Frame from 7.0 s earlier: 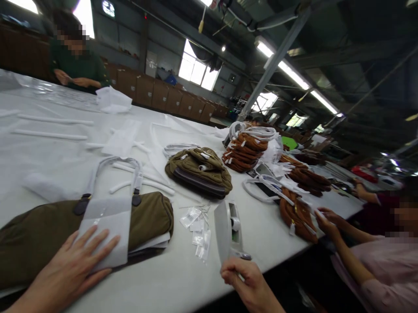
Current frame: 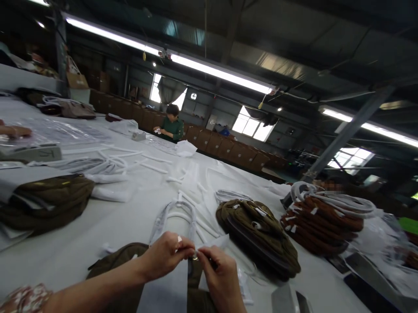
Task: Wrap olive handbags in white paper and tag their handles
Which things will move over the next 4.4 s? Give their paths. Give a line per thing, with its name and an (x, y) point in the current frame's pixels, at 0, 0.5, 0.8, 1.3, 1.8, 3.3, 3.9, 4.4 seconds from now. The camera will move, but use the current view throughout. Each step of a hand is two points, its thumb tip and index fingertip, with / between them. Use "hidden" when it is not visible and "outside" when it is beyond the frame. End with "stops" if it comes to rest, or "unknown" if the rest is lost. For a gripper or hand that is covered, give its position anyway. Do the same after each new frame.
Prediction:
olive handbag: (160, 283) (160, 283) (152, 283) (152, 279) (155, 277) (160, 278) (161, 279) (160, 271)
white hang tag with string: (206, 276) hidden hidden hidden hidden (155, 267) (138, 257) (166, 224)
left hand: (195, 251)/(195, 253) (159, 225)/(155, 239) (158, 240)/(149, 242) (165, 223)/(162, 230) (147, 242)/(148, 243) (154, 233)/(151, 236) (154, 222)/(149, 230) (149, 223)/(153, 220)
right hand: (200, 251)/(196, 255) (175, 278)/(178, 291) (165, 256)/(166, 267) (161, 245)/(157, 252) (158, 242)/(154, 247) (158, 233)/(153, 238) (147, 254)/(143, 254) (170, 221)/(166, 227)

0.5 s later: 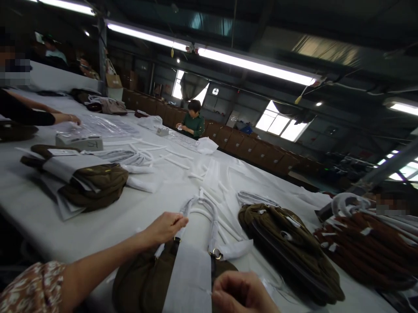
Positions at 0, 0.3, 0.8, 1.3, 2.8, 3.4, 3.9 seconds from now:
olive handbag: (180, 283) (178, 277) (178, 272) (181, 272) (186, 274) (188, 276) (187, 268)
white hang tag with string: hidden hidden hidden hidden (181, 262) (166, 249) (191, 222)
left hand: (188, 223)/(183, 235) (183, 236)/(175, 237) (189, 221)/(186, 227) (173, 236)/(173, 237) (180, 228)/(177, 231) (181, 219)/(175, 225) (176, 218)/(179, 216)
right hand: (211, 284)/(212, 297) (194, 255)/(194, 266) (187, 242)/(183, 248) (183, 238)/(179, 242) (183, 229)/(179, 234) (175, 248)/(171, 248) (196, 220)/(191, 225)

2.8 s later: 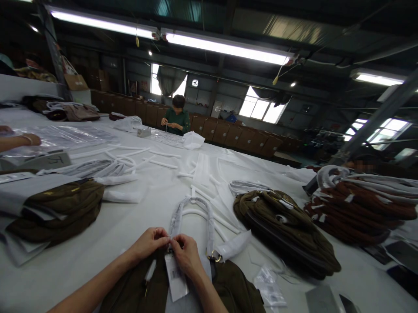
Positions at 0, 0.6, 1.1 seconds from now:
white hang tag with string: (176, 278) (156, 269) (182, 229)
left hand: (171, 239)/(168, 243) (170, 228)/(165, 237) (164, 228)/(169, 224)
right hand: (175, 239)/(170, 245) (166, 265)/(161, 266) (187, 226)/(183, 232)

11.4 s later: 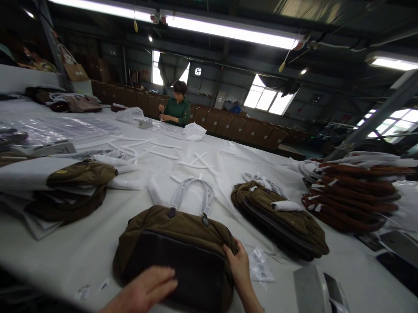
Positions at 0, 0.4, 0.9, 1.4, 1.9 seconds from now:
olive handbag: (176, 254) (178, 251) (184, 236) (186, 236) (189, 237)
left hand: outside/(177, 278) (144, 288)/(172, 232) (161, 235)/(166, 240) (157, 237)/(165, 239) (169, 307)/(185, 295)
right hand: (225, 240)/(227, 235) (211, 279)/(211, 243) (227, 252)/(216, 246) (211, 262)/(204, 246) (193, 257)/(188, 242)

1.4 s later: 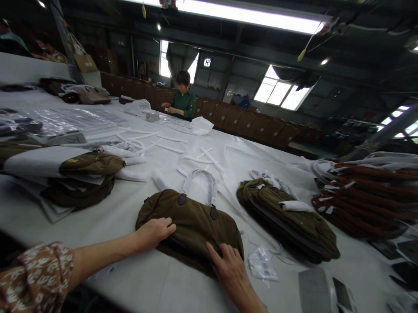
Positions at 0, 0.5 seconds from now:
left hand: (162, 229)/(170, 231) (172, 296)/(188, 287)
right hand: (214, 257)/(208, 241) (196, 251)/(192, 236)

